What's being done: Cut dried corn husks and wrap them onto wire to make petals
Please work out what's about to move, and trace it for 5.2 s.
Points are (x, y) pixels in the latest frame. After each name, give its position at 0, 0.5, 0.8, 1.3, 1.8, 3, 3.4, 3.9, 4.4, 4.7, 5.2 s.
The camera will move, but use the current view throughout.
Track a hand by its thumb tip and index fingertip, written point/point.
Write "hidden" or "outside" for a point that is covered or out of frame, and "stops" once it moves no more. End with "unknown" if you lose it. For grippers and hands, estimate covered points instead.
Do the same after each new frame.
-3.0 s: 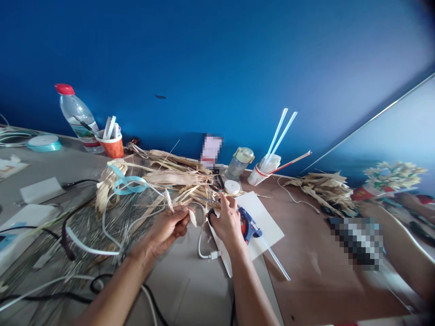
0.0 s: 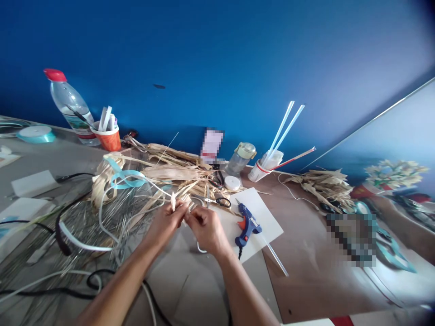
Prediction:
petal-shaped corn husk piece: (188, 209) (180, 219) (183, 216) (187, 210) (182, 219) (198, 204) (198, 209) (200, 204) (197, 208) (196, 205) (213, 196)
wire stem with wrapped husk petal: (173, 201) (168, 197) (165, 195) (170, 199) (166, 196) (164, 193) (165, 197) (165, 194) (166, 196) (163, 194) (173, 194)
right hand: (186, 217)/(195, 228) (179, 238)/(189, 250) (212, 206)/(207, 225) (186, 218)/(193, 229) (181, 230)/(190, 241) (203, 202)/(206, 211) (202, 206)/(203, 213) (201, 204)/(201, 211) (201, 205)/(204, 213) (195, 208)/(195, 206) (209, 199)/(209, 207)

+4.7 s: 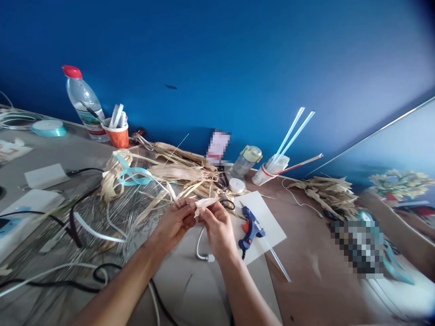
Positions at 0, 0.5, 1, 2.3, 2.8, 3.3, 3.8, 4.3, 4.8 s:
black-handled scissors: (224, 204) (224, 204) (224, 204) (224, 204) (224, 204) (224, 204) (206, 218) (204, 219) (237, 205)
petal-shaped corn husk piece: (204, 205) (220, 197) (207, 199) (201, 196) (187, 187) (189, 189) (195, 193) stops
wire stem with wrapped husk petal: (171, 192) (182, 192) (184, 196) (182, 194) (170, 189) (172, 190) stops
left hand: (200, 204)/(194, 209) (201, 204)/(200, 207) (204, 209)/(198, 214) (203, 206)/(196, 212) (192, 198)/(186, 201) (194, 201)/(188, 203) (196, 208)/(190, 211) stops
right hand: (203, 207)/(202, 206) (216, 199)/(216, 207) (204, 206)/(203, 207) (203, 206)/(202, 207) (222, 198)/(218, 197) (215, 212)/(217, 201) (209, 216)/(216, 199) (207, 217)/(215, 201) (236, 205)/(242, 192)

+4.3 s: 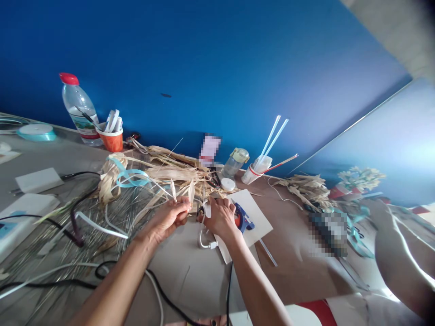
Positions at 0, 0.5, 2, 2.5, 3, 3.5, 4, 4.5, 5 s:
black-handled scissors: (203, 208) (229, 196) (194, 210) (194, 210) (201, 211) (205, 205) (217, 196) (211, 199) (215, 197)
petal-shaped corn husk piece: (191, 191) (189, 190) (185, 186) (185, 185) (183, 185) (181, 185) (188, 190) (181, 190) (189, 203)
wire stem with wrapped husk petal: (173, 190) (172, 189) (165, 188) (166, 188) (165, 188) (164, 188) (172, 189) (170, 187) (181, 192)
left hand: (193, 204)/(187, 206) (193, 203)/(187, 204) (189, 198)/(183, 200) (189, 197)/(183, 200) (188, 196)/(182, 199) (189, 196)/(182, 198) (193, 200)/(186, 202) (193, 201)/(184, 202) (196, 205)/(190, 205)
right hand: (202, 214)/(209, 199) (228, 201)/(233, 190) (191, 216)/(187, 205) (193, 219)/(187, 206) (195, 214)/(194, 204) (197, 213)/(199, 201) (207, 206)/(212, 195) (200, 211)/(204, 199) (203, 208)/(207, 197)

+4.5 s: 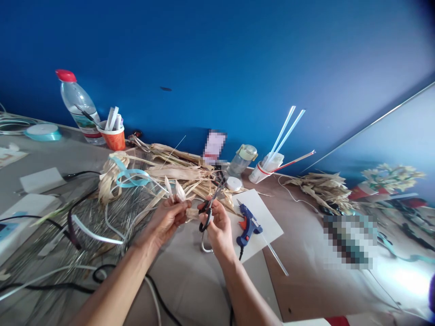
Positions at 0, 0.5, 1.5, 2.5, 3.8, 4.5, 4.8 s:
black-handled scissors: (210, 205) (215, 202) (198, 211) (192, 213) (192, 214) (196, 211) (197, 212)
petal-shaped corn husk piece: (180, 191) (190, 205) (188, 189) (187, 188) (189, 189) (194, 192) (194, 193)
wire stem with wrapped husk petal: (169, 188) (181, 193) (167, 190) (166, 190) (168, 190) (173, 191) (174, 191)
right hand: (201, 214)/(206, 201) (204, 211)/(209, 199) (198, 223)/(196, 204) (194, 224)/(189, 207) (193, 224)/(190, 208) (197, 221)/(192, 206) (198, 221)/(194, 205)

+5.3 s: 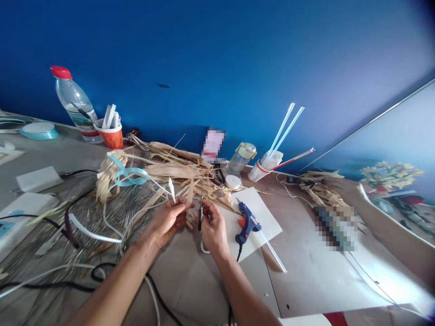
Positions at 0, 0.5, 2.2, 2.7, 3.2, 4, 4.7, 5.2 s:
black-handled scissors: (201, 211) (217, 200) (220, 199) (197, 209) (190, 212) stops
petal-shaped corn husk piece: (191, 192) (196, 210) (206, 208) (187, 187) stops
wire stem with wrapped husk petal: (172, 190) (167, 195) (191, 203) (165, 192) stops
left hand: (193, 203)/(187, 204) (187, 201)/(186, 195) (204, 213)/(200, 217) (189, 199)/(185, 202) stops
right hand: (199, 214)/(198, 202) (211, 205)/(212, 195) (213, 204)/(215, 197) (199, 223)/(195, 205) (193, 224)/(188, 208) stops

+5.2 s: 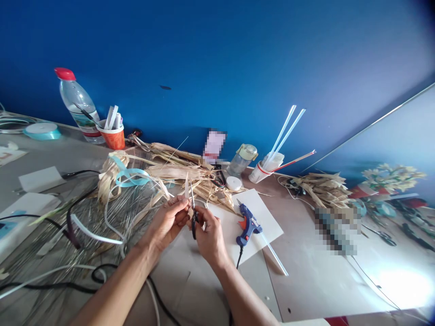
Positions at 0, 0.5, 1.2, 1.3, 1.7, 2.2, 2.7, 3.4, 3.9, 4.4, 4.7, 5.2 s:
black-handled scissors: (194, 214) (194, 213) (196, 213) (196, 213) (196, 212) (199, 212) (215, 200) (210, 206) (209, 204) (208, 207) stops
wire stem with wrapped husk petal: (164, 191) (168, 192) (170, 192) (170, 192) (170, 192) (170, 191) (172, 192) stops

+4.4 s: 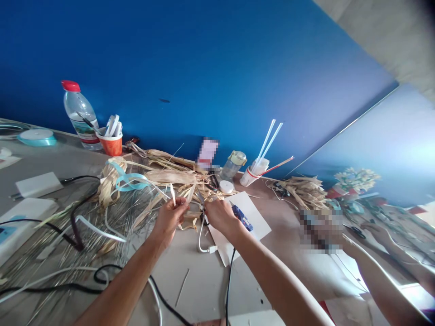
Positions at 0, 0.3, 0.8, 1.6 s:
petal-shaped corn husk piece: (190, 194) (191, 194) (192, 193) (199, 199)
left hand: (191, 203)/(186, 202) (191, 203)/(186, 203) (191, 203)/(187, 202) (199, 206)/(194, 209)
right hand: (209, 210)/(207, 209) (210, 210)/(206, 209) (210, 205)/(204, 202) (199, 199)/(198, 204)

